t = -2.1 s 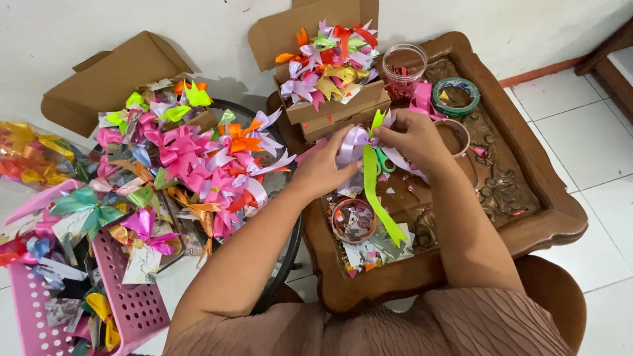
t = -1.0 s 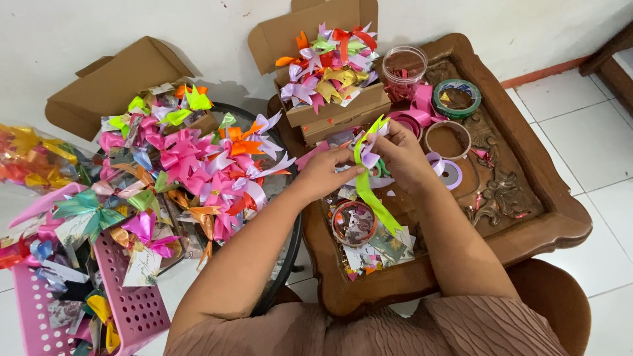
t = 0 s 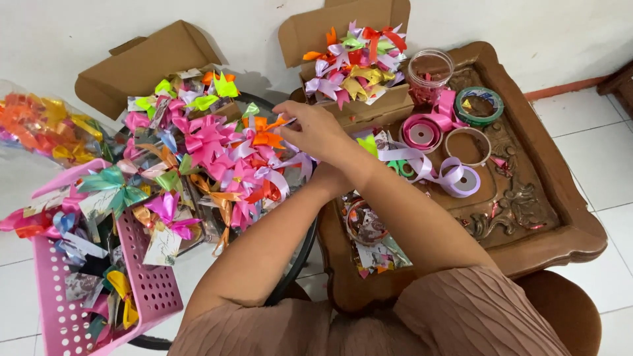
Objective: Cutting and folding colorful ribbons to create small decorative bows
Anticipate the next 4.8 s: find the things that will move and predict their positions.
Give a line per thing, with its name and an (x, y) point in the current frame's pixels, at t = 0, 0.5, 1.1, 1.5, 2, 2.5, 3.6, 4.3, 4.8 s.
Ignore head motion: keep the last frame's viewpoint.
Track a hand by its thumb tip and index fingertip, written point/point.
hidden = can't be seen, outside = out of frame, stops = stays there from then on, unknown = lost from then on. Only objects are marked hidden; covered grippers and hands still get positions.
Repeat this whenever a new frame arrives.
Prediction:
neon green ribbon: (367, 144) (376, 178) (374, 161) (375, 164) (359, 169) (374, 153) (369, 146) (367, 144) (361, 138)
lavender ribbon bow: (288, 125) (287, 145) stops
left hand: (366, 170)/(360, 164) (351, 175)/(365, 152) (361, 152)/(371, 145) (350, 137)/(360, 131) (369, 147)/(371, 153) (365, 152)/(370, 156) (360, 148)/(359, 147) (370, 157)/(366, 150) (361, 144)/(358, 145)
right hand: (281, 133)/(276, 113) (371, 131)/(368, 121) (373, 162)/(374, 157) (376, 157)/(374, 154) (375, 154)/(368, 147) (395, 147)/(378, 159) (377, 150)/(380, 148) (371, 146)/(377, 145) (372, 153)/(373, 150)

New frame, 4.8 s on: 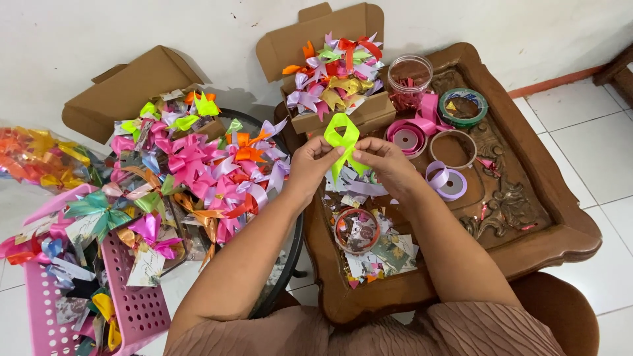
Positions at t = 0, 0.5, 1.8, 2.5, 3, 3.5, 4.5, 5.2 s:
neon green ribbon: (343, 142) (346, 144) (348, 161) (352, 160) (343, 149) (338, 149) (344, 153) (355, 168)
left hand: (344, 148)/(342, 149) (350, 152)/(346, 151) (350, 157)/(348, 155) (353, 161)/(351, 156) (333, 146)/(334, 143) (329, 146)/(329, 144) (337, 152)/(337, 148) (347, 165)/(350, 161)
right hand: (355, 156)/(355, 153) (355, 154)/(359, 154) (356, 162)/(357, 156) (357, 161)/(362, 140) (381, 165)/(382, 161) (372, 203)/(371, 199) (359, 167)/(358, 157) (356, 157)/(360, 142)

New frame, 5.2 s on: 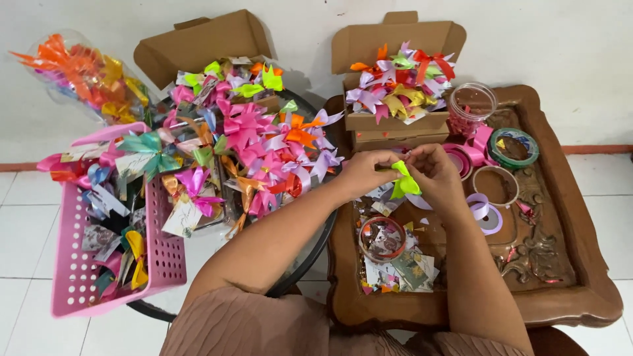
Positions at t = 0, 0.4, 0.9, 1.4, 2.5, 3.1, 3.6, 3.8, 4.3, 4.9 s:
neon green ribbon: (404, 179) (400, 173) (398, 170) (396, 169) (390, 163) (389, 165) (390, 157) (390, 156) (392, 153) (397, 156)
left hand: (399, 174)/(402, 171) (392, 169)/(394, 165) (392, 165)/(393, 161) (390, 163)/(391, 159) (388, 163)/(394, 153) (385, 160)/(391, 156) (385, 160)/(386, 152) (383, 159)/(387, 152) (383, 154)/(389, 145) (390, 156)/(394, 147)
right hand: (406, 168)/(414, 155) (402, 169)/(408, 159) (406, 166)/(408, 165) (406, 169)/(405, 162) (399, 166)/(400, 165) (402, 163)/(406, 165) (389, 166)/(388, 175) (388, 163)/(380, 173) stops

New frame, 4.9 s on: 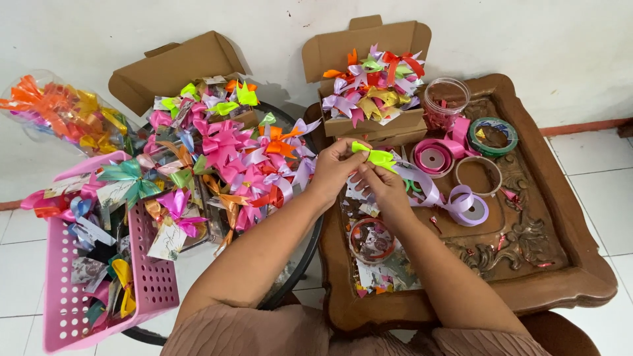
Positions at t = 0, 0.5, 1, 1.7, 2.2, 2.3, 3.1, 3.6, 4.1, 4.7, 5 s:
neon green ribbon: (375, 156) (373, 166) (377, 173) (372, 165) (375, 161) (375, 163) (368, 160) (373, 172) (370, 175) stops
left hand: (367, 157)/(370, 148) (374, 163)/(372, 157) (376, 173)/(375, 168) (373, 163)/(373, 160) (374, 161)/(376, 156) (373, 161)/(374, 156) (368, 154)/(367, 149) (369, 165)/(373, 161) (371, 169)/(373, 161) (372, 166)/(374, 160) (370, 163)/(373, 158)
right hand: (365, 165)/(358, 172) (379, 175)/(383, 169) (390, 172)/(379, 165) (391, 163)/(387, 156) (380, 163)/(382, 156) (381, 163)/(383, 158) (362, 168)/(376, 150) (373, 165)/(372, 154) (379, 161)/(378, 158) stops

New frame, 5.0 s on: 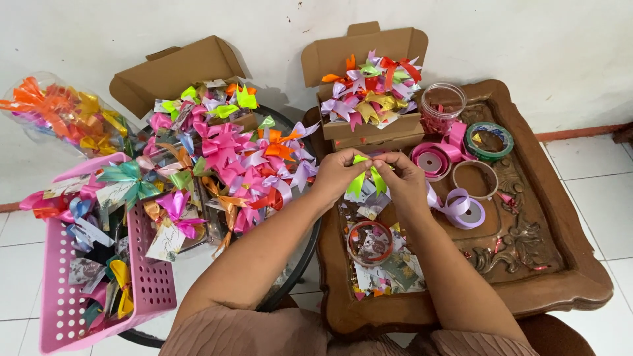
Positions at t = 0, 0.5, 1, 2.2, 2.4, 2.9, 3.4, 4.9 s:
neon green ribbon: (365, 173) (359, 171) (358, 161) (380, 168) (377, 167) (368, 160) (372, 158) (365, 111)
left hand: (368, 164)/(370, 159) (364, 158)/(370, 157) (361, 151)/(364, 148) (376, 171)/(373, 165) (372, 167)/(371, 163) (366, 156)/(364, 156) (364, 155)/(361, 155) (376, 183)/(378, 177)
right hand: (376, 164)/(377, 159) (370, 166)/(369, 163) (372, 167)/(366, 159) (381, 160)/(384, 154) (380, 161)/(382, 154) (378, 160)/(380, 153) (373, 166)/(380, 150) (371, 120)/(375, 109)

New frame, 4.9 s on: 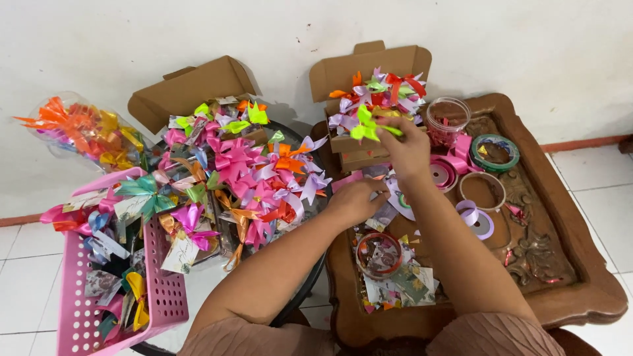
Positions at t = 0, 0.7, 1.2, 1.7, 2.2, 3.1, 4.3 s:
neon green ribbon: (370, 126) (329, 122) (337, 124) stops
lavender ribbon strip: (398, 198) (398, 198) (398, 198) (397, 200) (388, 195) (381, 218) (383, 191)
left hand: (383, 195)/(385, 190) (383, 192)/(383, 190) (369, 174)/(380, 167) (364, 172)/(379, 164) (379, 174)/(382, 162) (361, 164)/(374, 157) (380, 169)/(376, 145)
right hand: (376, 134)/(380, 123) (336, 129)/(338, 129) (386, 148)/(389, 143) (395, 190)/(397, 186) (386, 183)/(386, 176) (401, 178)/(405, 173) (374, 173)/(377, 178)

